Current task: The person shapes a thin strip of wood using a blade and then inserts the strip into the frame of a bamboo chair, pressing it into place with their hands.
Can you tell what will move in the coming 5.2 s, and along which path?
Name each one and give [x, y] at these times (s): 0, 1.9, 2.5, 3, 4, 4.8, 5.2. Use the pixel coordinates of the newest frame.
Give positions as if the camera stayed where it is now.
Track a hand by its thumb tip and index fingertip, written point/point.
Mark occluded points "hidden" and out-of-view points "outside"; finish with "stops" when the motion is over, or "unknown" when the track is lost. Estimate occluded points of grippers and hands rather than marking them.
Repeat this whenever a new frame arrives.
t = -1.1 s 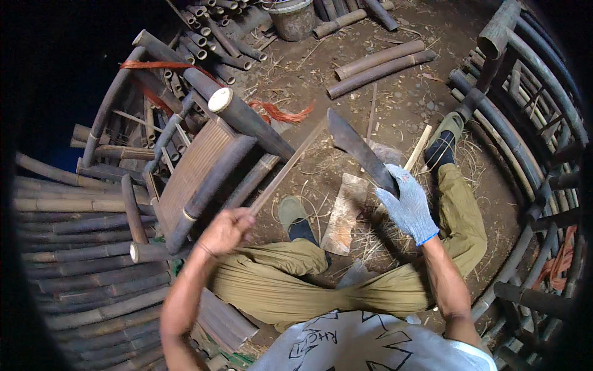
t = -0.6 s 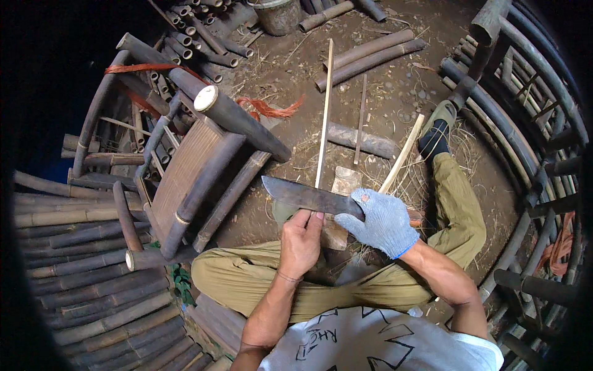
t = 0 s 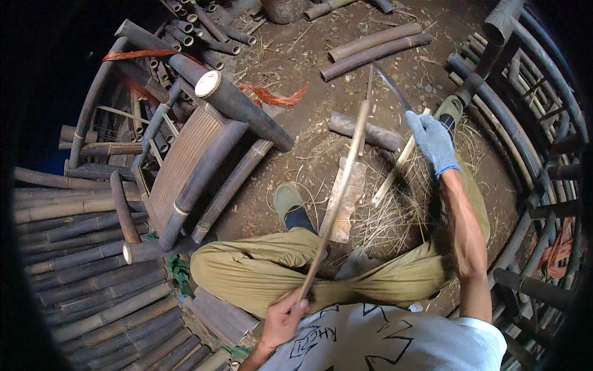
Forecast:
machete with orange handle: [401, 97] [333, 150] [422, 100] [322, 193] [350, 90] [340, 157] [346, 149]
thin bamboo strip: [335, 206] [329, 200] [319, 251] [319, 172] [327, 202] [321, 209] [228, 211]
left hand: [304, 296]/[308, 280] [309, 243]/[323, 223] [271, 309]/[290, 295] [316, 212]/[329, 208] [317, 234]/[329, 230] [307, 260]/[315, 256] [274, 199]/[268, 195]
right hand: [404, 118]/[413, 130] [348, 181]/[364, 170] [418, 130]/[414, 123] [337, 207]/[354, 195] [347, 125]/[355, 136] [360, 163]/[375, 156] [346, 177]/[350, 192]

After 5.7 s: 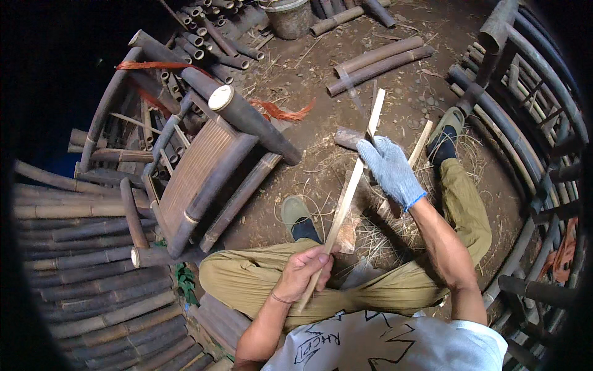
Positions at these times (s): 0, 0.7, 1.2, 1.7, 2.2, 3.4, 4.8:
machete with orange handle: [360, 111] [353, 156] [366, 140] [340, 174] [405, 112] [417, 110] [339, 202]
thin bamboo strip: [344, 206] [330, 224] [312, 219] [334, 209] [351, 219] [331, 227] [332, 229]
left hand: [323, 251]/[335, 244] [316, 276]/[320, 264] [302, 273]/[313, 270] [323, 255]/[333, 257] [315, 285]/[321, 277] [306, 288]/[313, 279] [320, 285]/[322, 262]
right hand: [358, 151]/[367, 158] [363, 174]/[381, 171] [383, 161]/[396, 164] [354, 190]/[370, 181] [385, 127]/[380, 139] [419, 132]/[426, 144] [358, 218]/[375, 203]

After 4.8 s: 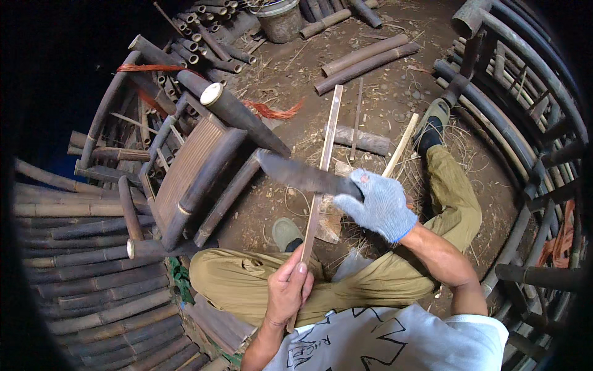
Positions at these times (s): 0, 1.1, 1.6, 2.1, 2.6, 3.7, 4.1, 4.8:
machete with orange handle: [321, 182] [358, 133] [353, 185] [357, 185] [363, 182] [371, 170] [400, 164] [362, 139]
thin bamboo strip: [315, 209] [145, 194] [170, 167] [177, 145] [185, 141] [178, 157] hidden hidden
thin bamboo strip: [358, 119] [358, 119] [358, 119] [358, 119] [358, 119] [358, 119] [358, 119] [342, 111]
left hand: [305, 264]/[307, 242] [154, 200]/[159, 193] [181, 144]/[183, 143] [177, 133]/[173, 141] [165, 154]/[161, 164] [199, 124]/[197, 129] [226, 155]/[218, 144] [317, 160]/[321, 167]
right hand: [339, 196]/[356, 183] [365, 148]/[373, 153] [354, 195]/[366, 202] [356, 196]/[368, 203] [361, 195]/[374, 201] [365, 189]/[373, 191] [390, 175]/[399, 181] [346, 156]/[346, 163]

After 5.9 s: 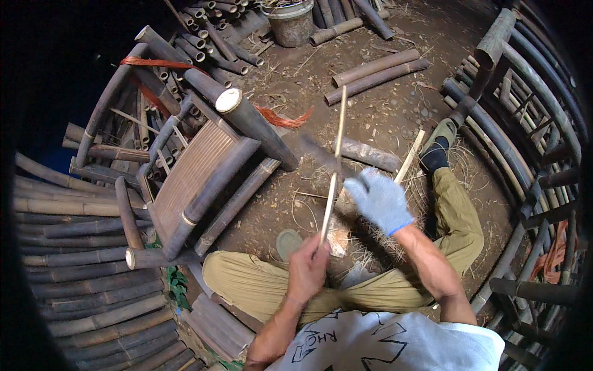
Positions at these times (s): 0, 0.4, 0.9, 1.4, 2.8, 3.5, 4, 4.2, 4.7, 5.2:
machete with orange handle: [335, 165] [411, 103] [326, 209] [371, 126] [387, 120] [349, 164] [366, 148] [351, 163] [346, 156] [332, 197]
thin bamboo strip: [332, 190] [330, 218] [324, 180] [337, 216] [305, 216] [335, 206] [249, 183] [290, 236] [327, 216] [323, 224]
left hand: [323, 245]/[323, 233] [305, 298]/[312, 289] [320, 219]/[329, 228] [312, 291]/[317, 272] [287, 282]/[300, 266] [327, 244]/[330, 227] [295, 229]/[290, 222] [327, 213]/[315, 199] [321, 241]/[330, 244] [317, 253]/[319, 242]
right hand: [346, 188]/[362, 187] [411, 121]/[418, 137] [336, 223]/[354, 213] [389, 138]/[399, 148] [397, 144]/[407, 151] [357, 182]/[373, 181] [361, 171]/[370, 190] [338, 187]/[339, 205] [357, 177]/[371, 176] [343, 212]/[360, 201]

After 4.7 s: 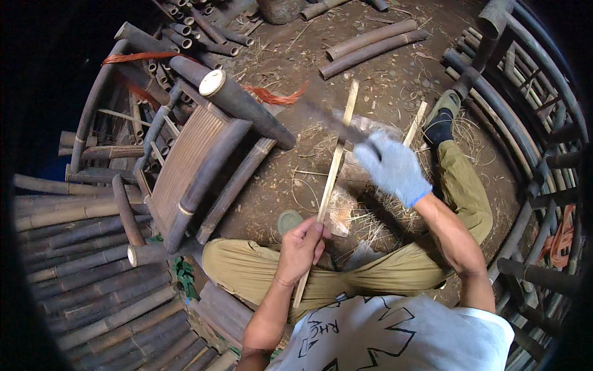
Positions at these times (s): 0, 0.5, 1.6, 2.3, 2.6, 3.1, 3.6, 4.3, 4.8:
machete with orange handle: [345, 131] [332, 175] [367, 124] [341, 159] [385, 104] [324, 181] [405, 88] [369, 173] [378, 175]
thin bamboo strip: [326, 197] [323, 205] [336, 215] [335, 187] [337, 207] [318, 176] [317, 220] [175, 168] [173, 136]
left hand: [321, 224]/[332, 226] [318, 236]/[320, 224] [320, 264]/[329, 264] [327, 211]/[335, 202] [312, 264]/[318, 247] [313, 217]/[315, 205] [292, 283]/[293, 273] [169, 175]/[170, 184] [165, 140]/[160, 140]
right hand: [357, 153]/[373, 151] [344, 191]/[362, 178] [384, 139]/[399, 141] [351, 185]/[370, 177] [392, 122]/[401, 134] [337, 196]/[358, 186] [413, 112]/[414, 110] [372, 188]/[382, 182] [380, 191]/[388, 184]

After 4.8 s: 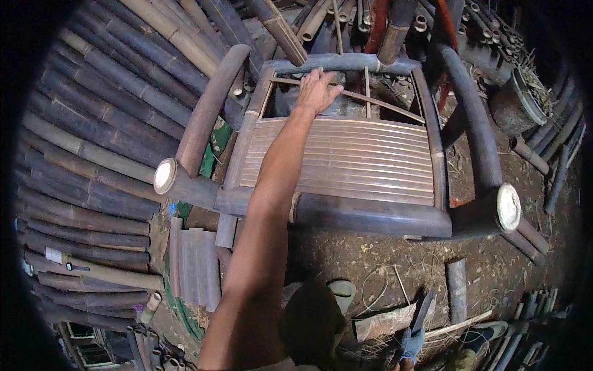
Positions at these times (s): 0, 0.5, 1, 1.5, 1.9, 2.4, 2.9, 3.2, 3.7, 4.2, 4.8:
machete with orange handle: [420, 318] [421, 318] [419, 316] [447, 322] [439, 321] [455, 331] [427, 351] [464, 365] [458, 357] [455, 358] [462, 353]
thin bamboo strip: [350, 94] [347, 106] [339, 116] hidden hidden hidden hidden hidden hidden hidden hidden
wide split bamboo slat: [455, 326] [455, 326] [455, 326] [455, 326] [455, 326] [460, 329] [458, 306] [467, 296] [457, 325] [459, 332] [462, 342]
left hand: [340, 87]/[333, 76] [324, 93]/[298, 94] [401, 119]/[390, 109] [395, 126]/[387, 110] [412, 295]/[425, 271] [451, 310]/[445, 301] [538, 260]/[532, 261] [489, 302]/[496, 283] [453, 335]/[471, 333] [452, 340]/[472, 342] [458, 352]/[480, 339]
right hand: [407, 329]/[416, 330] [408, 331]/[417, 329] [407, 328]/[412, 329] [432, 327]/[436, 335] [425, 326]/[424, 333] [437, 340]/[435, 341] [413, 363]/[432, 355] outside/[450, 363] outside outside outside

